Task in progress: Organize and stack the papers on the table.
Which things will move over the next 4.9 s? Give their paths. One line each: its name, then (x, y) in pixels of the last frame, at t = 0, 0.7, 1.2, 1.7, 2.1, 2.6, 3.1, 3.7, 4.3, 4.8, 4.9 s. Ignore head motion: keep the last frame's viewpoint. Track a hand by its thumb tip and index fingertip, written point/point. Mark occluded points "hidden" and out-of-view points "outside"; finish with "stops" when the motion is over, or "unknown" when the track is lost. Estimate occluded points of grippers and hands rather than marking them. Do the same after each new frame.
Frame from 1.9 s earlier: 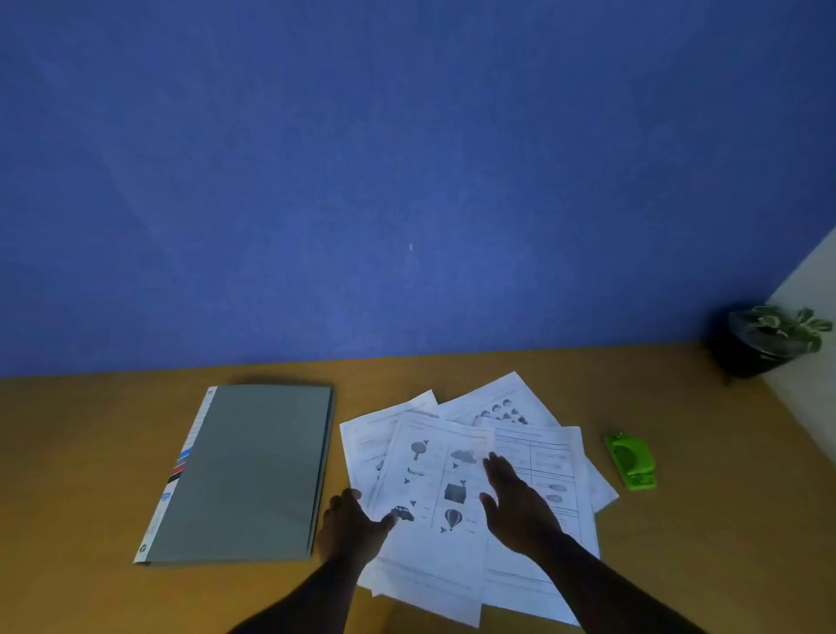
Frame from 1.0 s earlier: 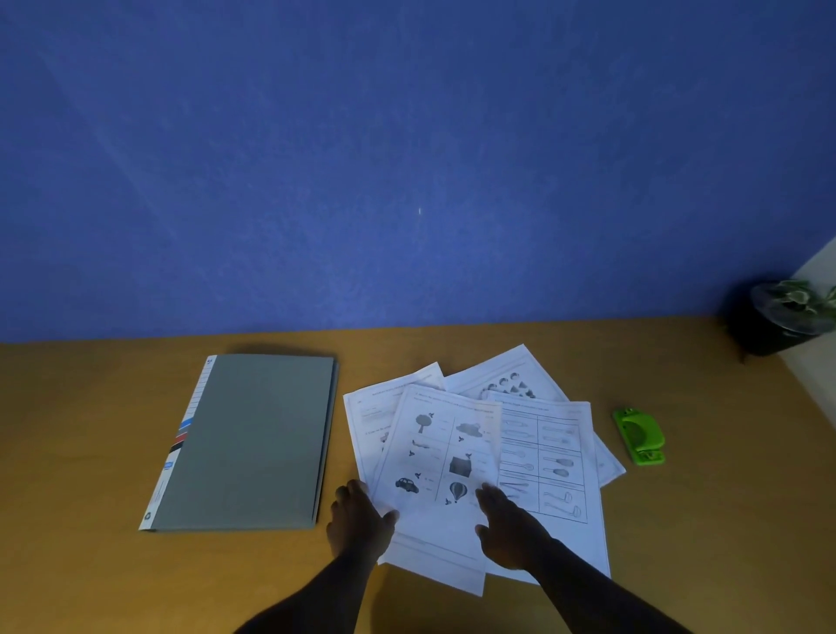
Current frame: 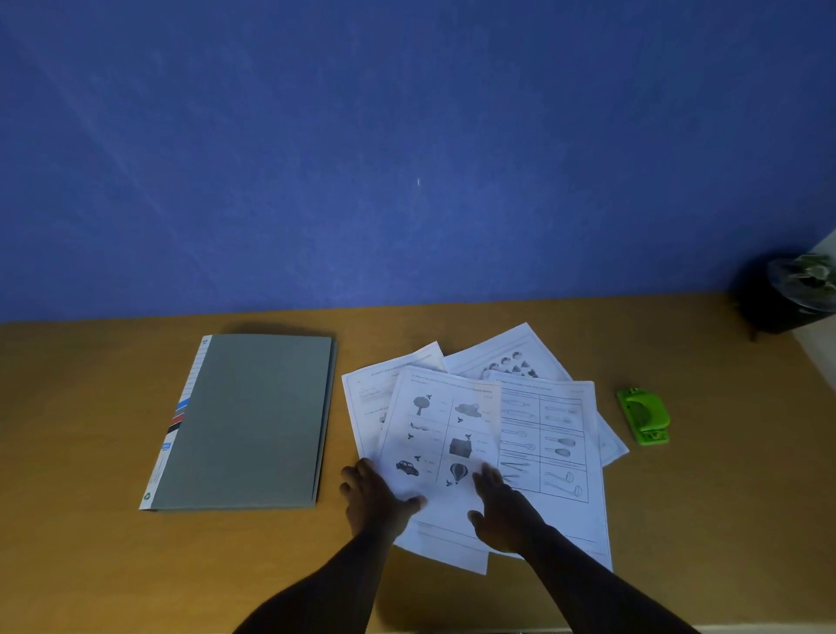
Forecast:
worksheet with tree, car and balloon pictures: (436, 459) (446, 455) (456, 431) (489, 466) (490, 469) (489, 459) (469, 422) (467, 421) (463, 419) (465, 429) (464, 430)
worksheet with rows of toys: (370, 401) (370, 401) (370, 401) (403, 432) (402, 430) (401, 423) (385, 399) (392, 401) (397, 375) hidden hidden
left hand: (427, 494)/(365, 461) (423, 445)/(416, 441) (425, 426)/(423, 423) (393, 439)/(364, 440) (414, 453)/(351, 451) (388, 433)/(380, 433) (379, 417)/(377, 413) (401, 417)/(407, 418) (419, 407)/(416, 404) (415, 421)/(420, 416) (415, 423)/(422, 416)
right hand: (468, 503)/(473, 461) (486, 467)/(492, 451) (488, 434)/(488, 433) (528, 462)/(531, 453) (533, 466)/(532, 456) (529, 453)/(530, 445) (514, 418)/(516, 412) stops

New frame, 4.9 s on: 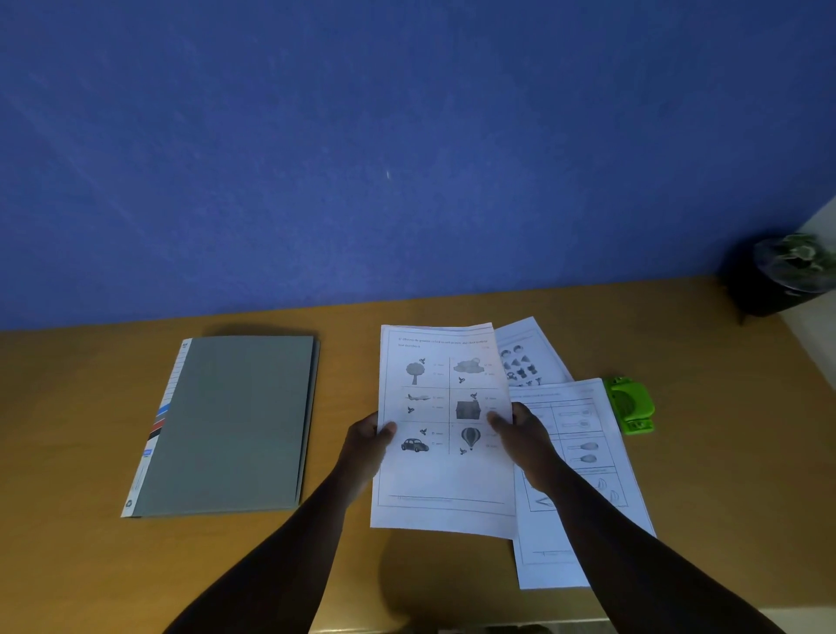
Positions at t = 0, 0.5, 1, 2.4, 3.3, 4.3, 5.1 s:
worksheet with tree, car and balloon pictures: (444, 427) (438, 442) (429, 457) (408, 466) (383, 454) hidden hidden
worksheets with a table of line drawings: (584, 465) (584, 465) (564, 474) (550, 438) (473, 411) (433, 443) (411, 456)
worksheet with rows of toys: (526, 359) (526, 359) (526, 359) (526, 359) (526, 359) (526, 359) (521, 393)
left hand: (395, 421)/(402, 414) (403, 432)/(400, 420) (395, 447)/(388, 433) (371, 460)/(366, 450) (384, 439)/(382, 430) (393, 434)/(390, 427) (372, 449)/(369, 443)
right hand: (490, 411)/(492, 409) (490, 423)/(494, 422) (578, 465)/(594, 453) (593, 413)/(589, 420) (516, 397)/(514, 401) (480, 419)/(493, 405) (545, 450)/(611, 435)

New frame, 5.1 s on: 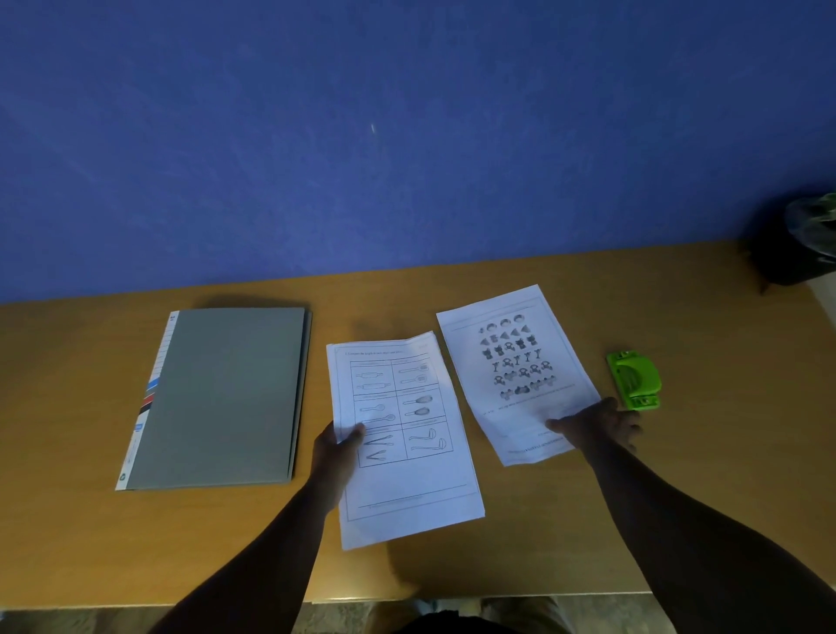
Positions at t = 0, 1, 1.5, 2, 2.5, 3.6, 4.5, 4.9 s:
worksheets with a table of line drawings: (401, 434) (391, 431) (390, 404) (389, 374) (385, 373) (401, 362) hidden hidden
worksheet with rows of toys: (517, 371) (512, 318) (418, 397) (424, 501) (432, 457) (436, 469) (418, 437) (423, 432)
right hand: (543, 426)/(614, 411) (581, 364)/(591, 359) (518, 365)/(514, 363) (477, 365)/(474, 356) (454, 337)/(461, 328) (453, 340)/(468, 337) (500, 313)/(500, 316) (485, 355)/(483, 342)

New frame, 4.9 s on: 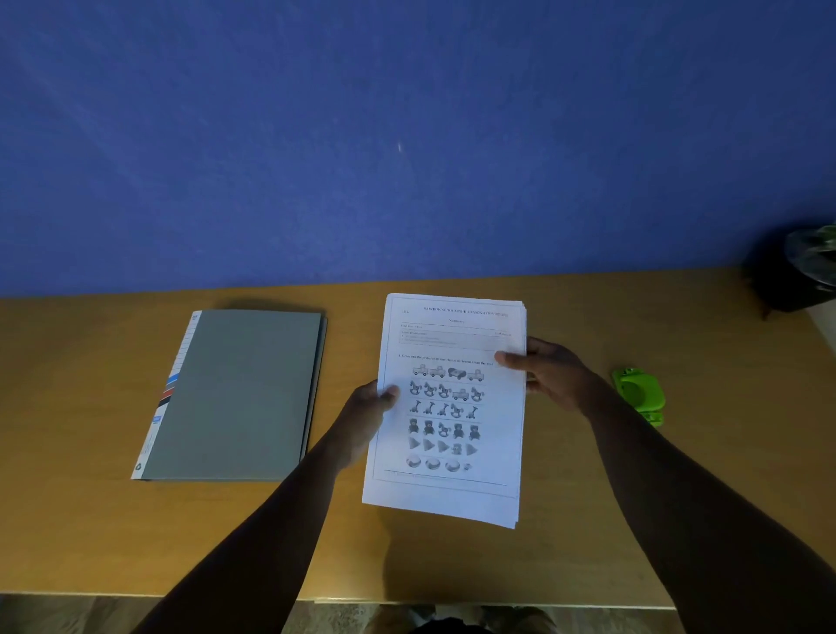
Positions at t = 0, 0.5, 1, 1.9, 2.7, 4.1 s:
worksheet with rows of toys: (449, 408) (448, 354) (442, 343) (459, 344) (484, 358) (464, 349)
left hand: (398, 386)/(411, 379) (416, 364)/(411, 347) (416, 351)/(404, 332) (411, 351)/(407, 339) (397, 364)/(390, 351) (384, 349)/(394, 344)
right hand: (495, 362)/(493, 351) (488, 327)/(488, 316) (486, 318)/(486, 311) (514, 293)/(506, 293) (551, 326)/(549, 321) (519, 377)/(521, 368)

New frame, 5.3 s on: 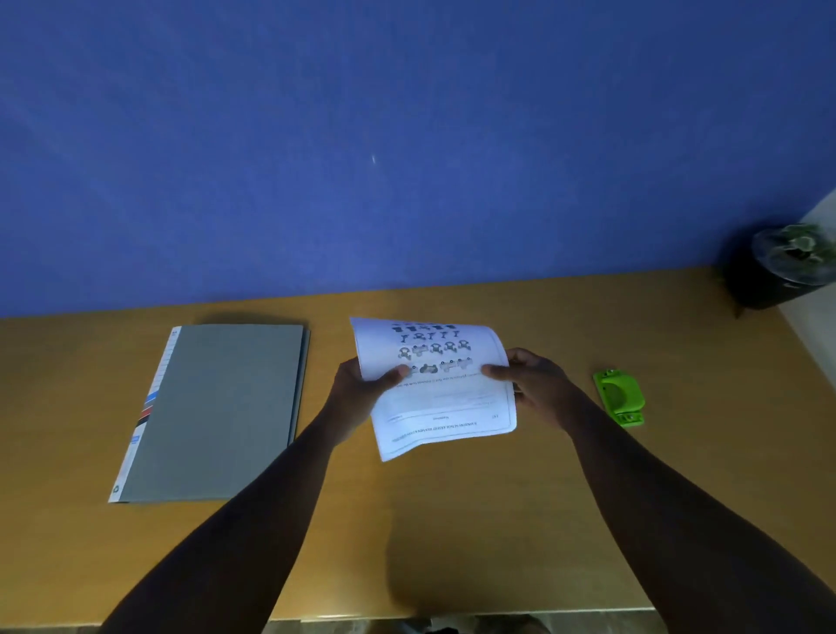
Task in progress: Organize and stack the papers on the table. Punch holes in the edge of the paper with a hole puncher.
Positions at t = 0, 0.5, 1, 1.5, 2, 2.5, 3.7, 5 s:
worksheet with rows of toys: (436, 369) (434, 358) (433, 359) (458, 358) (522, 383) (545, 406) (564, 411) (573, 409)
left hand: (407, 373)/(403, 362) (410, 382)/(402, 368) (409, 384)/(401, 373) (429, 361)/(424, 358) (493, 379)/(488, 377) (518, 401)/(510, 396) (537, 407)/(525, 401) (547, 405)/(535, 395)
right hand: (481, 375)/(485, 363) (477, 370)/(484, 362) (483, 368)/(482, 352) (502, 356)/(505, 347) (576, 380)/(575, 370) (641, 374)/(644, 369) (635, 369)/(631, 374) (635, 368)/(631, 371)

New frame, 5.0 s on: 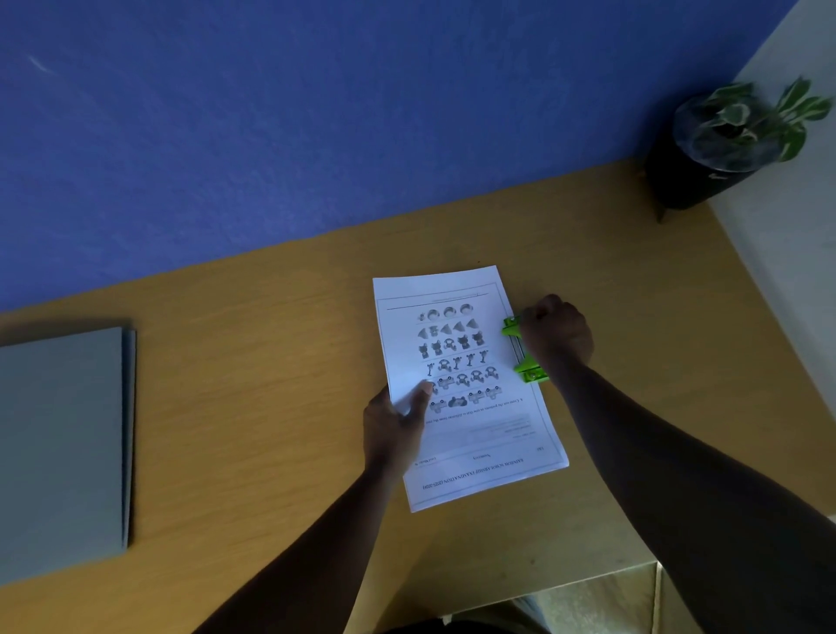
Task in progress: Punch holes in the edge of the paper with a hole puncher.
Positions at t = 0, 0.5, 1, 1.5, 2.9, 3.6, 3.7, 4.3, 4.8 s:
worksheet with rows of toys: (462, 380) (463, 382) (465, 381) (465, 380) (465, 379) (464, 380) (464, 380) (463, 381) (430, 385)
left hand: (430, 383)/(418, 370) (429, 383)/(420, 371) (428, 385)/(419, 375) (429, 385)/(417, 371) (430, 384)/(417, 371) (427, 384)/(418, 376) (428, 385)/(420, 375) (425, 385)/(415, 375) (392, 393)/(384, 380)
right hand: (539, 311)/(538, 312) (552, 301)/(553, 302) (550, 306)/(553, 302) (553, 308)/(564, 304) (553, 308)/(571, 304) (547, 303)/(576, 306) (546, 302)/(575, 306) (532, 292)/(582, 297) (539, 283)/(582, 300)

